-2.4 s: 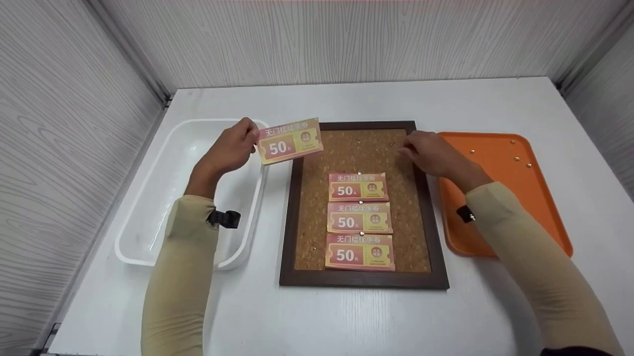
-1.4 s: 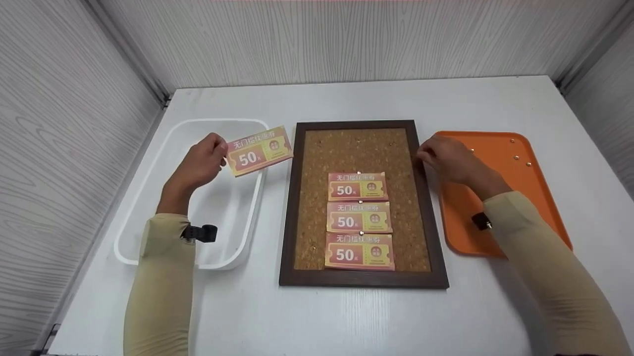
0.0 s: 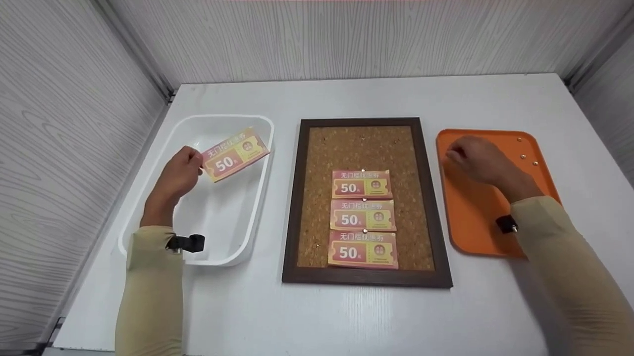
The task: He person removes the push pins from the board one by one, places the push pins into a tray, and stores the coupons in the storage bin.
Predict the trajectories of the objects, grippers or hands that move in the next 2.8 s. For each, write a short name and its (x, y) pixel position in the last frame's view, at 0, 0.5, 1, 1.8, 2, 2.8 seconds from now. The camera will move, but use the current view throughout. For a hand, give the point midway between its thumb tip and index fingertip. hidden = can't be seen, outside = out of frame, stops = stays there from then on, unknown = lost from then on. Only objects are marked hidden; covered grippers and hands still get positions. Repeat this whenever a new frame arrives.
pink and yellow coupon: (235, 155) (226, 160) (229, 168) (231, 180) (230, 183) (231, 191)
left hand: (196, 153) (191, 157) (194, 163) (195, 173) (195, 174) (193, 165)
right hand: (443, 151) (449, 154) (452, 155) (453, 163) (454, 163) (458, 161)

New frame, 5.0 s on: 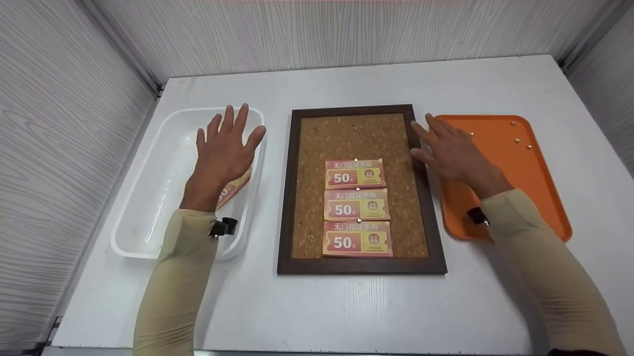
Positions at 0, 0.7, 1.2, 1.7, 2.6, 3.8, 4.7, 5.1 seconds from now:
right hand: (408, 132) (393, 137) (384, 139) unknown

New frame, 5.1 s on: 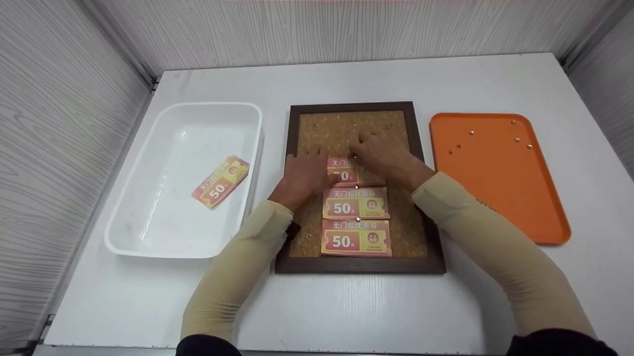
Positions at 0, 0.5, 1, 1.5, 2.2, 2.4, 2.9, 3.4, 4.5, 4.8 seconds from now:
pink and yellow coupon: (355, 172) (355, 172) (355, 172) (355, 172) (355, 172) (355, 172) (355, 171) (354, 170) (354, 167) (351, 159)
left hand: (328, 159) (329, 159) (329, 159) (327, 161) (326, 161) (326, 159) (327, 155) (327, 154) (327, 148) (320, 143)
right hand: (349, 153) (351, 152) (356, 152) (357, 151) (356, 152) (357, 152) (357, 155) (354, 154) (369, 144) (381, 139)

